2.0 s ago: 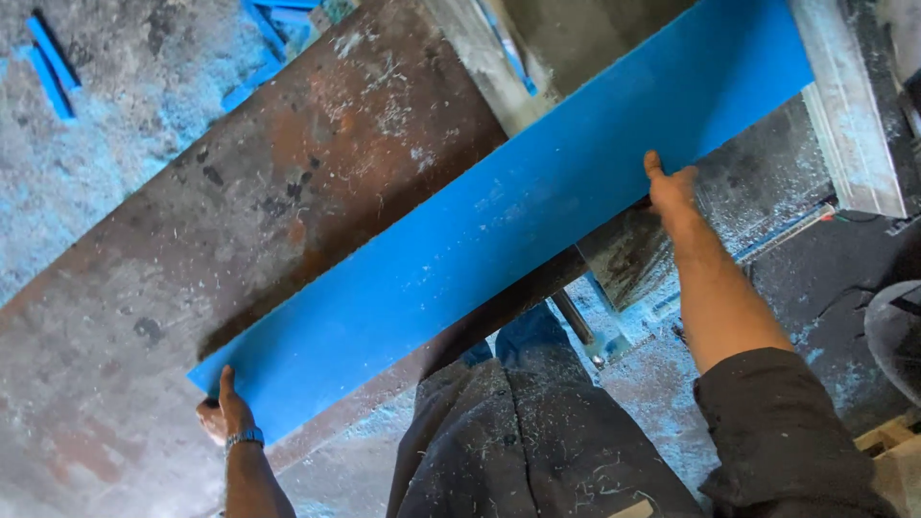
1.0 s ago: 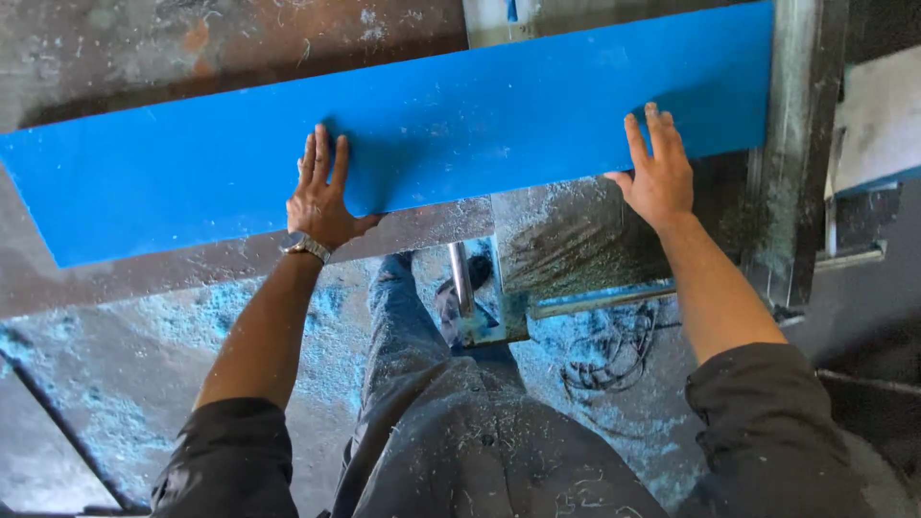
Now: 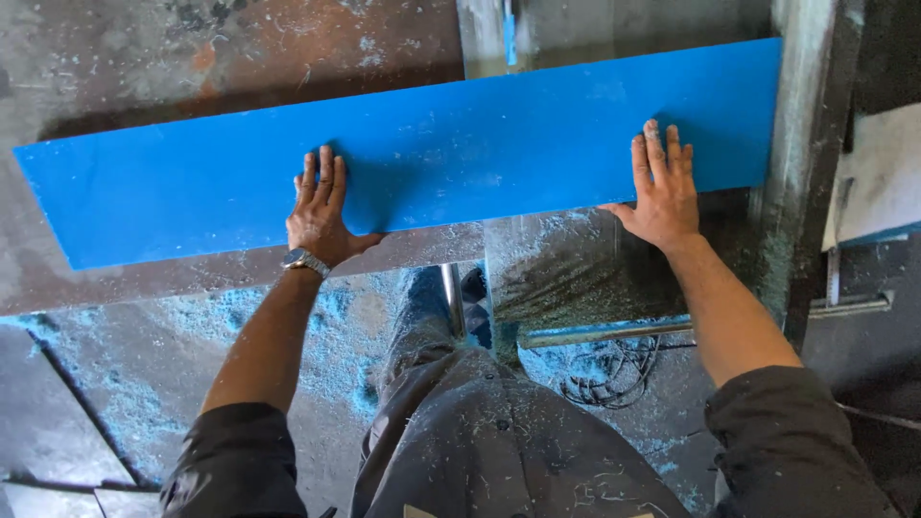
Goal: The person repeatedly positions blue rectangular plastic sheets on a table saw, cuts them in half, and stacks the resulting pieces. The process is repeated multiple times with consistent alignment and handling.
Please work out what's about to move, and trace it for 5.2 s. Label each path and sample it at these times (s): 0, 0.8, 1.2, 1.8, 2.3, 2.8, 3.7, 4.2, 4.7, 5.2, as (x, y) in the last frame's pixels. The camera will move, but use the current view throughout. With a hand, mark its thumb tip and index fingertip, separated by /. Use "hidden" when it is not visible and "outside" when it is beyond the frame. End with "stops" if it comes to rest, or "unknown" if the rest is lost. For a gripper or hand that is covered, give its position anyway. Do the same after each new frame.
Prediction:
blue plastic sheet: (417, 155) (420, 153) (421, 147) (421, 145) (422, 141) (430, 140) (433, 100) (425, 84) (432, 72) (434, 67)
left hand: (382, 238)/(337, 159) (381, 238)/(332, 158) (383, 232)/(334, 153) (380, 233)/(330, 151) (378, 231)/(327, 150) (375, 229)/(329, 146) (378, 198)/(322, 112) (381, 186)/(322, 95) (382, 174)/(321, 81) (379, 171)/(322, 74)
right hand: (601, 210)/(638, 137) (603, 204)/(641, 134) (605, 202)/(647, 131) (603, 201)/(645, 125) (603, 197)/(644, 119) (608, 194)/(652, 118) (617, 149)/(657, 64) (620, 138)/(665, 49) (630, 130)/(674, 38) (636, 123)/(683, 35)

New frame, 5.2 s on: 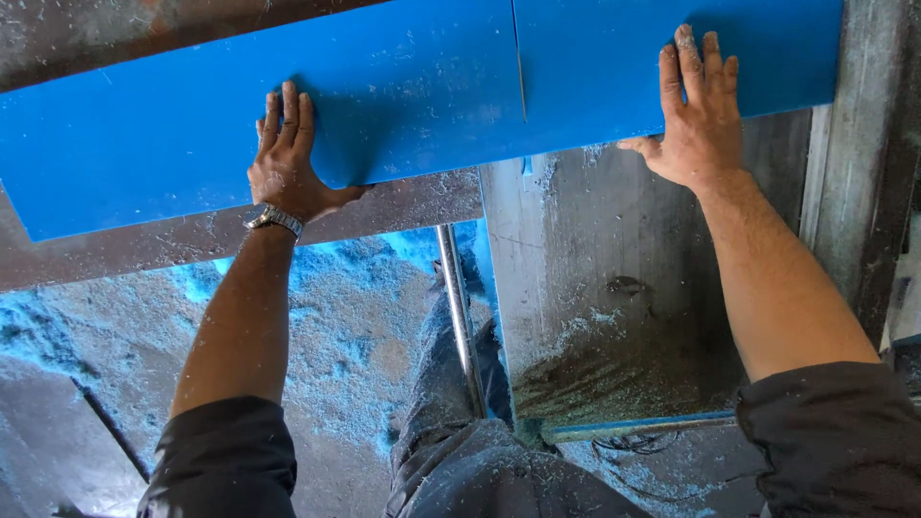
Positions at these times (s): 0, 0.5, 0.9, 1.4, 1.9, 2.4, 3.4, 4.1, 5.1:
blue plastic sheet: (417, 86) (402, 57) (279, 39) outside outside outside (346, 229) (481, 189) (502, 176)
cut blue plastic piece: hidden (662, 39) outside hidden hidden hidden hidden hidden hidden
left hand: (364, 191)/(301, 95) (357, 157)/(295, 49) (347, 120)/(286, 16) outside (270, 13)/outside (161, 70)/(210, 52) (176, 286)/(190, 282) (294, 275)/(300, 273) (276, 228)/(261, 241)
right hand: (627, 141)/(673, 53) (625, 102)/(675, 4) outside (602, 242)/(632, 219) (370, 140)/(377, 145) (376, 101)/(376, 112) (561, 270)/(541, 267) (695, 199)/(673, 209) (686, 207)/(668, 224)

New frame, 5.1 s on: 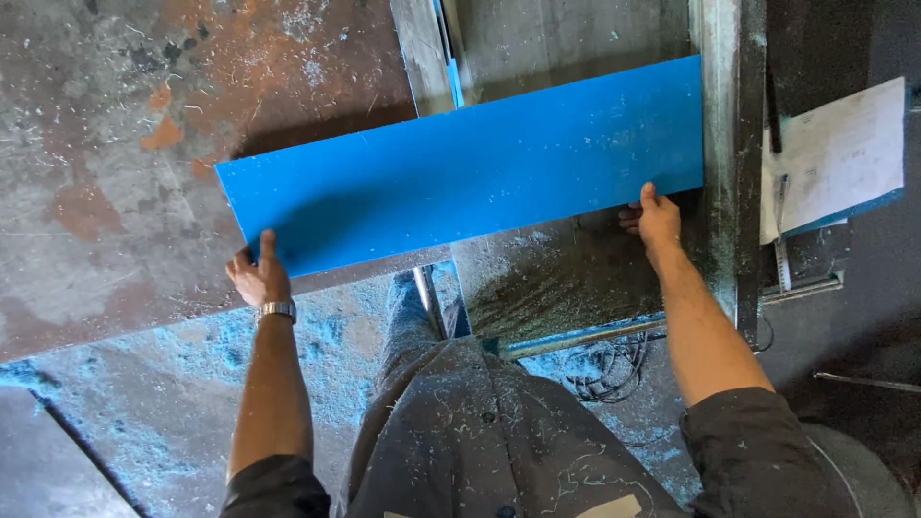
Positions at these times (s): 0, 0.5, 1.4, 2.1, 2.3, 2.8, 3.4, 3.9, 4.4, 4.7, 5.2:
blue plastic sheet: (478, 168) (483, 162) (476, 167) (475, 164) (478, 165) (474, 164) (474, 159) (474, 160) (472, 155) (467, 151) (470, 142)
left hand: (264, 237)/(249, 250) (308, 243)/(249, 233) (383, 263)/(351, 187) (383, 261)/(349, 185) (384, 261)/(351, 188) (383, 259)/(348, 186) (378, 259)/(340, 186) (381, 263)/(341, 191) (382, 266)/(338, 192) (379, 265)/(334, 192) (374, 256)/(331, 180)
right hand: (647, 184)/(633, 201) (630, 185)/(640, 204) (557, 220)/(572, 157) (556, 215)/(573, 153) (558, 215)/(574, 153) (558, 216)/(573, 151) (554, 207)/(568, 145) (559, 209)/(573, 144) (562, 205)/(572, 134) (559, 200)/(568, 128) (558, 196)/(569, 123)

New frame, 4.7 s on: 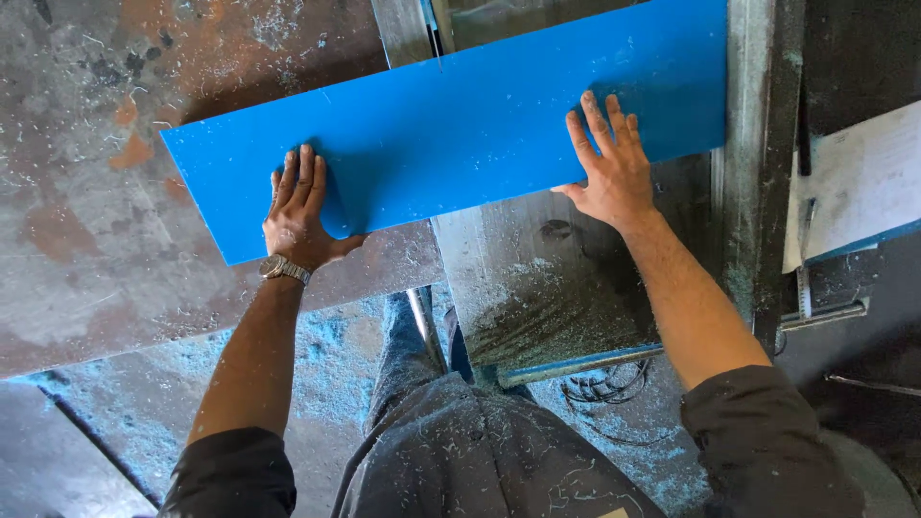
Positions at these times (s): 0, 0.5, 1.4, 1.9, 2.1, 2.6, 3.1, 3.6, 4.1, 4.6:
blue plastic sheet: (460, 129) (464, 120) (455, 111) (452, 108) (451, 107) (307, 128) (305, 119) (233, 135) (260, 216) (259, 221)
cut blue plastic piece: hidden hidden hidden hidden hidden (587, 74) (596, 44) hidden hidden hidden
left hand: (362, 239)/(318, 158) (356, 229)/(315, 145) (353, 226)/(307, 138) (352, 220)/(303, 126) (351, 216)/(300, 125) (349, 207)/(297, 116) (335, 199)/(293, 113) (274, 238)/(221, 174) (297, 334)/(288, 294) (147, 312)/(147, 317)
right hand: (554, 192)/(569, 115) (554, 188)/(571, 110) (553, 179)/(570, 96) (553, 173)/(569, 91) (555, 168)/(570, 85) (556, 155)/(571, 72) (586, 87)/(601, 3) (637, 279)/(659, 252) (527, 338)/(552, 304) (356, 260)/(375, 218)

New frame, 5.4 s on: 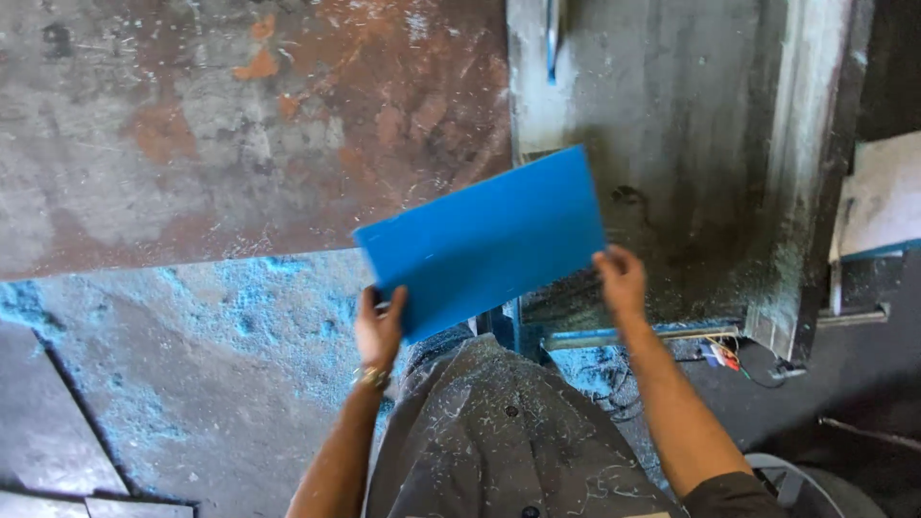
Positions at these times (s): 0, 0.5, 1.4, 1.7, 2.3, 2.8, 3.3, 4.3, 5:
blue plastic sheet: (486, 240) (725, 151) (771, 79) (767, 76) (823, 58) (777, 70) (735, 79) (728, 70) (743, 60)
left hand: (402, 292)/(387, 288) (596, 204)/(567, 187) (576, 180)/(540, 160) (577, 181)/(539, 152) (613, 186)/(590, 136) (661, 197)/(657, 123) (676, 188)/(649, 120) (683, 176)/(652, 109) (691, 168)/(661, 99)
right hand: (596, 258)/(609, 249) (712, 212)/(742, 205) (663, 183)/(688, 132) (656, 178)/(668, 119) (651, 180)/(676, 107) (637, 184)/(664, 111) (633, 160)/(655, 109) (644, 141)/(653, 98) (655, 131)/(659, 89)

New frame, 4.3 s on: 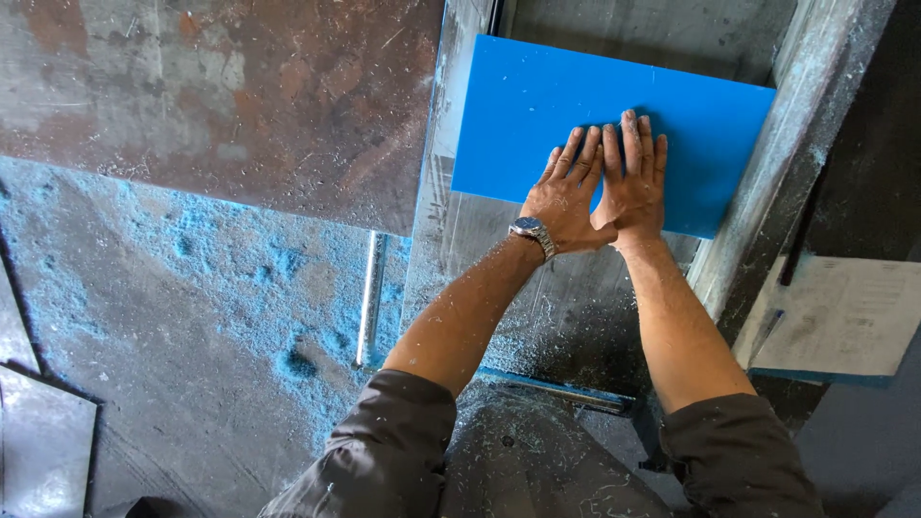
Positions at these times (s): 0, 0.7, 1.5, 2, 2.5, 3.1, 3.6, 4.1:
blue plastic sheet: (607, 135) (628, 128) (636, 97) (643, 70) (628, 55) (637, 16) outside outside
left hand: (618, 230)/(603, 140) (628, 223)/(615, 131) (641, 200)/(623, 107) (621, 229)/(607, 162) (558, 328)/(564, 281) (554, 355)/(560, 309) (560, 340)/(567, 297) (488, 419)/(489, 394)
right hand: (596, 173)/(610, 126) (610, 165)/(621, 117) (615, 140)/(629, 94) (584, 156)/(633, 79) (576, 160)/(629, 65) (596, 109)/(656, 3) (685, 42)/(715, 5) (566, 385)/(596, 361)

